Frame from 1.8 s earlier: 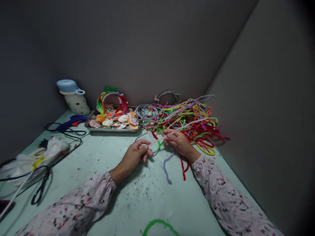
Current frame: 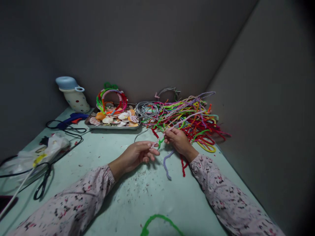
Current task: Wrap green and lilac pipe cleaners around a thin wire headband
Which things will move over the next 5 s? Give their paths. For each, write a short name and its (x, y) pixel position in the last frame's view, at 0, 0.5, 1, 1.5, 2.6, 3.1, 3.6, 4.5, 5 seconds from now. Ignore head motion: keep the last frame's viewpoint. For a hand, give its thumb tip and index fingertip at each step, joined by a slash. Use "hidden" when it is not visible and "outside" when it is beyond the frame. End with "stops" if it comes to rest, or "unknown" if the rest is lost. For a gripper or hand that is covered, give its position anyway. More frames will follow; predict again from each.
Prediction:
left hand: (152, 144)/(157, 145) (157, 148)/(155, 150) (155, 150)/(156, 152) (155, 148)/(151, 154) (151, 139)/(154, 147) (150, 144)/(147, 148) (150, 140)/(157, 146) (157, 142)/(160, 149) (155, 146)/(156, 153)
right hand: (165, 131)/(165, 134) (165, 131)/(166, 136) (167, 131)/(167, 134) (167, 130)/(167, 134) (169, 128)/(168, 132) (168, 128)/(168, 133) (167, 129)/(166, 133) (160, 135)/(159, 137) (181, 120)/(180, 122)

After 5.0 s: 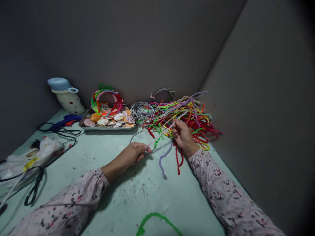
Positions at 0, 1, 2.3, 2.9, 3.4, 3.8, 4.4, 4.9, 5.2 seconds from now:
left hand: (150, 146)/(151, 153) (150, 146)/(150, 154) (148, 146)/(149, 154) (149, 146)/(149, 154) (147, 141)/(149, 146) (146, 143)/(151, 148) (148, 145)/(151, 150) (149, 146)/(150, 150) (150, 150)/(147, 152)
right hand: (176, 120)/(174, 122) (185, 116)/(185, 120) (189, 115)/(189, 116) (190, 114)/(191, 119) (179, 118)/(176, 121) (158, 132)/(156, 134) (162, 130)/(160, 131) (163, 128)/(162, 130) (165, 128)/(163, 129)

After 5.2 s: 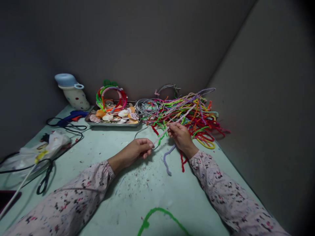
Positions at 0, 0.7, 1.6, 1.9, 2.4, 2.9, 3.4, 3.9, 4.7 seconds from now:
pale lilac pipe cleaner: (179, 119) (179, 120) (180, 121) (182, 121) (186, 124) (196, 131) (201, 139) (191, 148) (193, 156)
left hand: (155, 146)/(152, 149) (155, 146)/(152, 151) (154, 141)/(151, 147) (156, 144)/(153, 147) (154, 143)/(151, 147) (155, 144)/(153, 144) (152, 141)/(153, 142) (155, 142)/(155, 143) (156, 141)/(157, 138)
right hand: (170, 124)/(168, 126) (171, 124)/(170, 125) (161, 134)/(159, 133) (160, 134)/(158, 135) (157, 140)/(156, 136) (159, 138)/(159, 139) (163, 138)/(163, 138) (158, 140)/(158, 140) (160, 139)/(156, 139)

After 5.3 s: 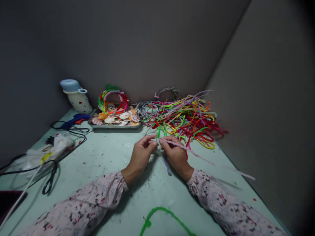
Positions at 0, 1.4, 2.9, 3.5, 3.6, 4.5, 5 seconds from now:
pale lilac pipe cleaner: (204, 159) (205, 168) (204, 172) (200, 170) (200, 170) stops
left hand: (158, 142)/(157, 137) (157, 141)/(158, 139) (154, 141)/(159, 139) (155, 138)/(153, 146) (155, 138)/(153, 146) (157, 139)/(156, 145) (157, 140)/(155, 145)

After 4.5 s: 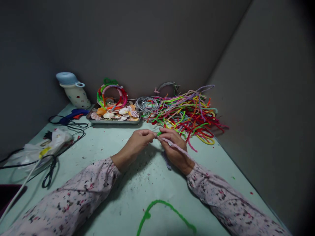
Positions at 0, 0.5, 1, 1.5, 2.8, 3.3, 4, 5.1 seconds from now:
pale lilac pipe cleaner: (201, 167) (201, 166) (216, 174) (215, 170) (184, 88) (145, 119) (149, 113) (145, 115)

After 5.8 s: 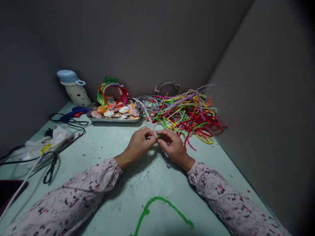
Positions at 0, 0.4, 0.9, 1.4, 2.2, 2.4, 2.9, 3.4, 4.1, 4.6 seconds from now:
pale lilac pipe cleaner: (146, 113) (150, 112) (153, 113) (153, 114) (152, 114) (152, 115) (153, 115) (150, 113) stops
left hand: (155, 136)/(154, 140) (157, 136)/(157, 138) (156, 136)/(157, 137) (155, 136)/(156, 136) (156, 135)/(157, 132) (157, 136)/(158, 133) (156, 136)/(160, 133) (156, 136)/(160, 133) (156, 137)/(159, 134) (156, 136)/(158, 135)

